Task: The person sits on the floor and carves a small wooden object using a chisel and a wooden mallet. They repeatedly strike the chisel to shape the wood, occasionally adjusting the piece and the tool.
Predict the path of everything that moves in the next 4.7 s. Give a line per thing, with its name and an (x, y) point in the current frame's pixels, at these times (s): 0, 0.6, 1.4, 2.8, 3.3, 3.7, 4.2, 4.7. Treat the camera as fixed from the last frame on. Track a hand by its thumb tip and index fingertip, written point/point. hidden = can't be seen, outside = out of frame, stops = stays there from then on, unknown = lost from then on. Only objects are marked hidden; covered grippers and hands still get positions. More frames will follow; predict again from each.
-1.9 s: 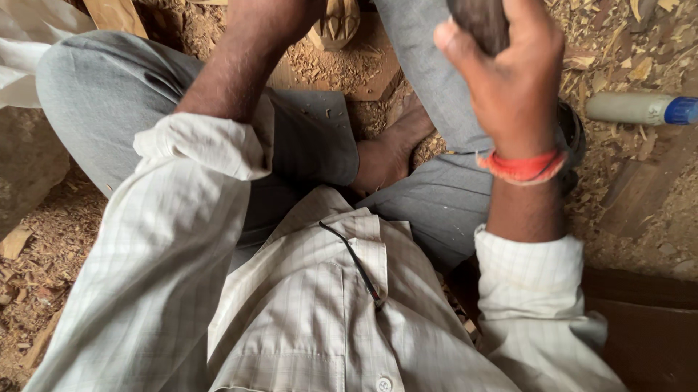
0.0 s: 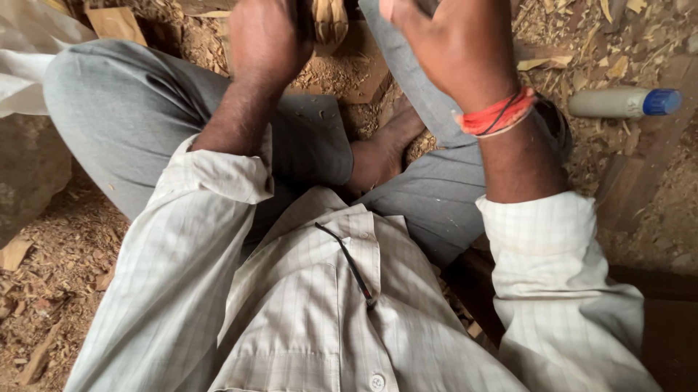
dark wooden mallet bar: hidden (520, 51) (496, 63) (497, 57) (492, 52) (484, 61) (489, 59) (488, 51)
left hand: (300, 15)/(292, 5) outside outside outside outside outside outside outside

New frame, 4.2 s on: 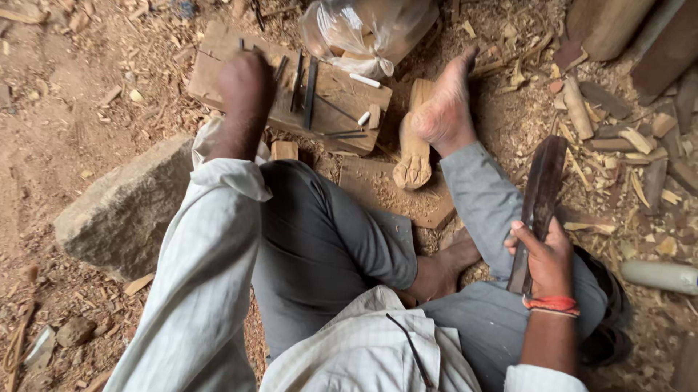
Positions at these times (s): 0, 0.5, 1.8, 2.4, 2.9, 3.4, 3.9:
dark wooden mallet bar: (538, 210) (536, 204) (461, 124) (467, 127) (473, 136) (538, 199) (533, 203)
wide flat steel chisel: (310, 94) hidden (414, 125) (417, 126) (419, 125) (396, 145) (374, 164)
left hand: (264, 66)/(253, 73) (311, 84)/(306, 77) (409, 136)/(412, 122) (408, 142)/(409, 124) (407, 142)/(408, 127) (387, 110)/(385, 110) (375, 160)/(375, 158)
right hand: (514, 222)/(522, 216) (510, 219)/(522, 211) (460, 137)/(481, 115) (472, 147)/(490, 122) (476, 164)/(491, 112) (523, 225)/(527, 208) (513, 226)/(520, 215)

